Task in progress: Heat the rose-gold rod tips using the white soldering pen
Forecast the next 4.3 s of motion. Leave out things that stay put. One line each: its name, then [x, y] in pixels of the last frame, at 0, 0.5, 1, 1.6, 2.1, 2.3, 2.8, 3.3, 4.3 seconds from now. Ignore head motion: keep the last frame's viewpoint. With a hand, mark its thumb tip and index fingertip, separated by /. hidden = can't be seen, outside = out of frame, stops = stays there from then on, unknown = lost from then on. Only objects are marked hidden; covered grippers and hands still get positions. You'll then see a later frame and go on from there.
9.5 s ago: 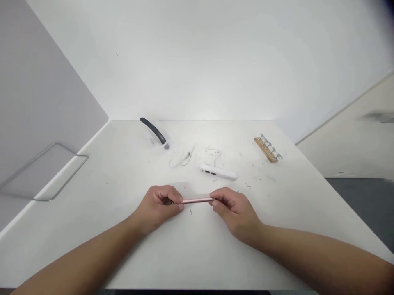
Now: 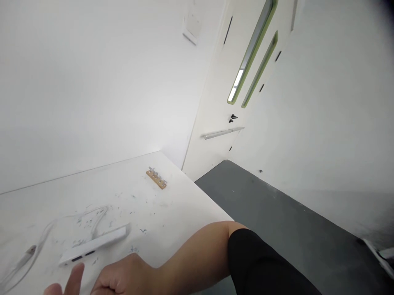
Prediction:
right hand: outside outside outside outside outside outside outside [96, 289]/outside [95, 290]/outside

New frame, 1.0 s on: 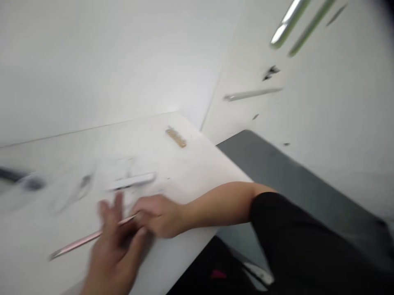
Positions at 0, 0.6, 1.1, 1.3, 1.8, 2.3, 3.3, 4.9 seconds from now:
rose-gold metal rod: [95, 235] [100, 234] [101, 230] [102, 230] [104, 225] [100, 227] [108, 225] [105, 223]
left hand: [141, 232]/[118, 201] [137, 233]/[102, 203] [139, 230]/[103, 200] [139, 230]/[103, 200] [140, 232]/[104, 199] [141, 227]/[104, 197] [143, 228]/[124, 194] [138, 223]/[136, 195]
right hand: [134, 220]/[134, 225] [133, 222]/[135, 229] [135, 220]/[135, 229] [136, 221]/[134, 231] [135, 226]/[133, 235] [135, 212]/[133, 232] [134, 213]/[133, 230] [134, 214]/[141, 224]

